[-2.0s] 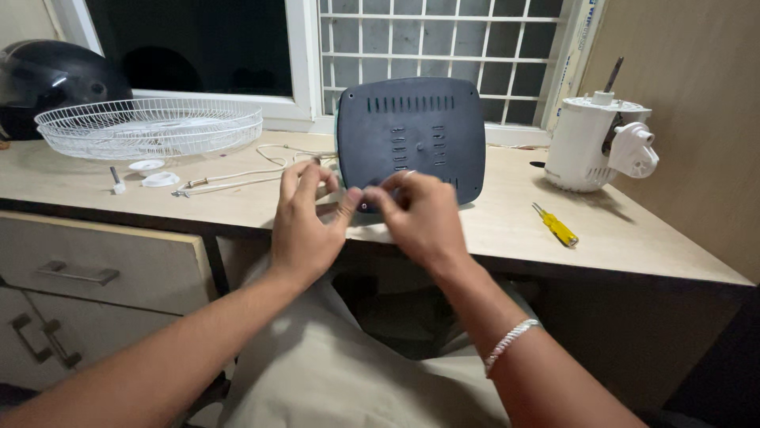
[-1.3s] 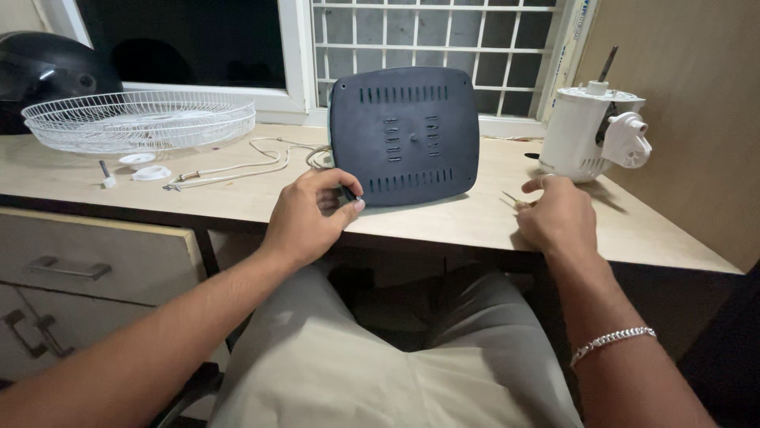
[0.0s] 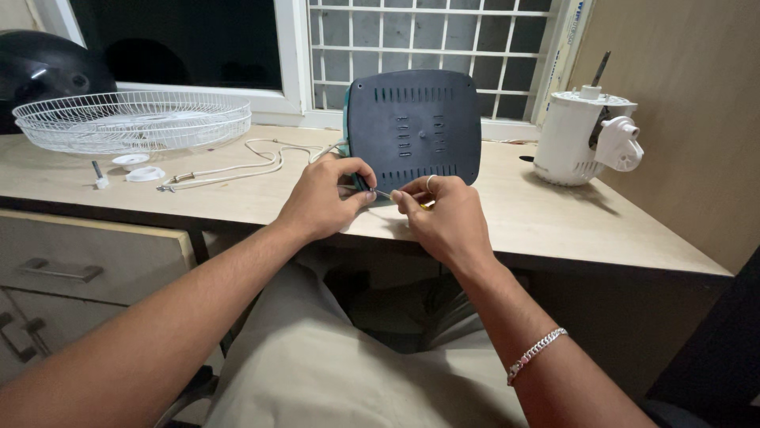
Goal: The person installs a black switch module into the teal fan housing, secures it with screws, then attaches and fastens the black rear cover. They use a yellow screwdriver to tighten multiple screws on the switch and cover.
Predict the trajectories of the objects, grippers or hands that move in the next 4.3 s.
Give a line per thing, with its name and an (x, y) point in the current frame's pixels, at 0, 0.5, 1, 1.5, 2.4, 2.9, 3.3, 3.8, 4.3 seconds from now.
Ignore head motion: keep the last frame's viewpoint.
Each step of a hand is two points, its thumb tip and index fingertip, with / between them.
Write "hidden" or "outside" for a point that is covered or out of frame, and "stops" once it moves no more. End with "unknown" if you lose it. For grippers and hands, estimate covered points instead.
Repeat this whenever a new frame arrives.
left hand: (371, 196)/(371, 186) (371, 197)/(370, 188) (371, 198)/(370, 188) (370, 198)/(370, 189) (363, 192)/(358, 170) (362, 190)/(335, 151) (365, 192)/(335, 153) (364, 195)/(350, 175) (366, 197)/(351, 179)
right hand: (396, 196)/(400, 198) (390, 193)/(399, 177) (384, 192)/(401, 186) (382, 190)/(398, 187) (398, 186)/(409, 193) (399, 185)/(409, 202) (398, 189)/(409, 205) (402, 180)/(410, 203) (414, 194)/(421, 193)

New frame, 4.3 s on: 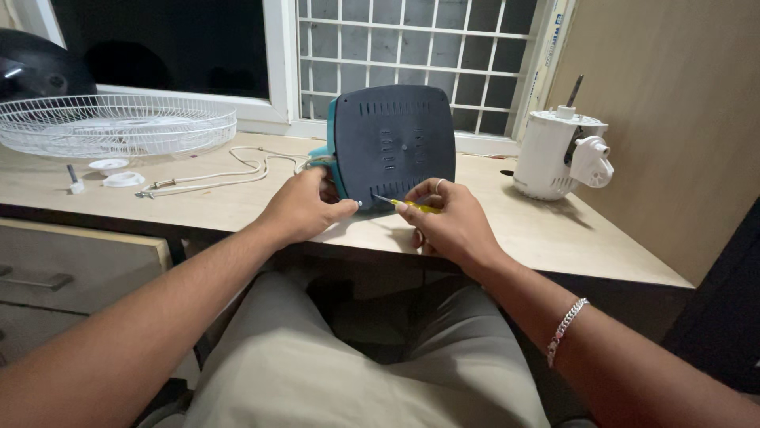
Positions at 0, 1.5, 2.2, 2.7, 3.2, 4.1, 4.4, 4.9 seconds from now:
yellow screwdriver: (411, 206) (398, 209) (403, 208) (401, 211) (403, 206) (396, 207) stops
left hand: (353, 208)/(338, 189) (351, 212)/(332, 195) (351, 205)/(334, 192) (357, 203)/(340, 195) (358, 192)/(344, 198) stops
right hand: (401, 206)/(407, 206) (386, 217)/(388, 202) (390, 213)/(393, 202) (396, 204)/(401, 212) (388, 212)/(398, 206) (384, 215)/(395, 210) (391, 198)/(402, 220) (387, 214)/(394, 208)

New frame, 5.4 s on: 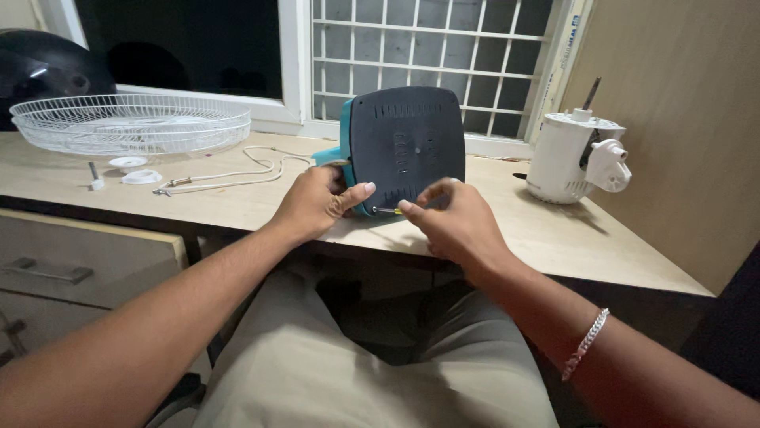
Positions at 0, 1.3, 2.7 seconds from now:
yellow screwdriver: (403, 212) (405, 209) (494, 208)
small silver screw: (374, 209) (369, 209) (343, 200)
left hand: (376, 188)/(357, 198) (372, 187)/(356, 205) (342, 175)/(327, 193)
right hand: (404, 205)/(418, 211) (397, 216)/(401, 207) (488, 222)/(482, 217)

